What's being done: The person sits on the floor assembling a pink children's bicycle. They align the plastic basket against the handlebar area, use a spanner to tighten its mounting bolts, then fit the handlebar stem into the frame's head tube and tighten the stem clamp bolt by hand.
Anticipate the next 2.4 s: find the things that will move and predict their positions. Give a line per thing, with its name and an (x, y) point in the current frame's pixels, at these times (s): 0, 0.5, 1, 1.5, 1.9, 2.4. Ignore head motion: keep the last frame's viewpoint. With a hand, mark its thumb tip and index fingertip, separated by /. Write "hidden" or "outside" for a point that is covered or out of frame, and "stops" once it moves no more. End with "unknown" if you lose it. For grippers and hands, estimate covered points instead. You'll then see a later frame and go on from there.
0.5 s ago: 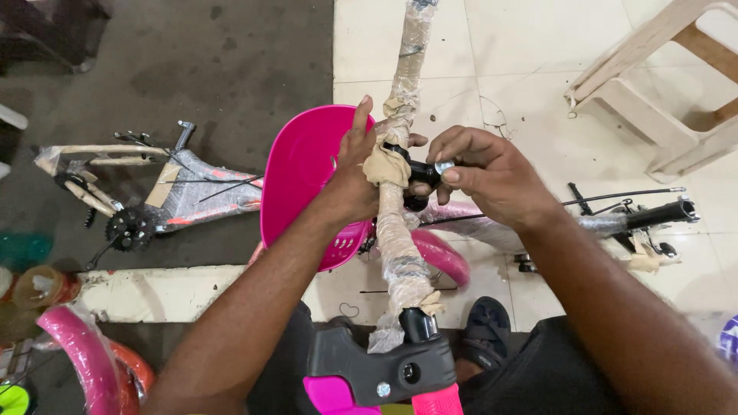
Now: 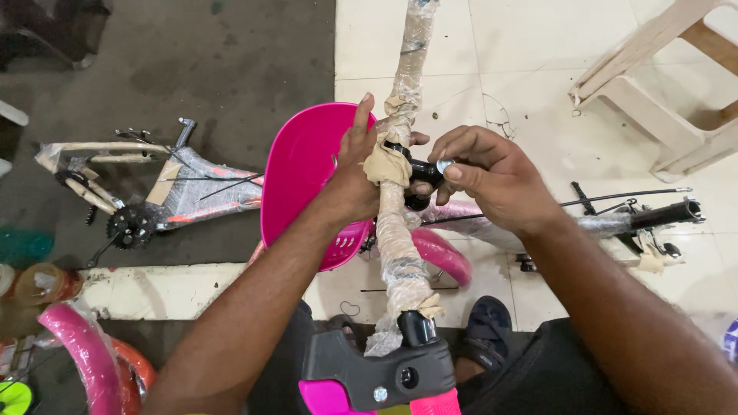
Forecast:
silver stem bolt: (444, 166) (443, 167) (448, 168) (423, 169) (419, 179) (458, 185)
left hand: (427, 198)/(423, 154) (429, 197)/(423, 148) (431, 197)/(425, 150) (354, 100)/(403, 125) (342, 99)/(377, 130) (439, 216)/(437, 160)
right hand: (451, 171)/(444, 158) (449, 170)/(444, 158) (457, 166)/(446, 159) (435, 170)/(431, 163) (432, 182)/(422, 175) (469, 185)/(456, 178)

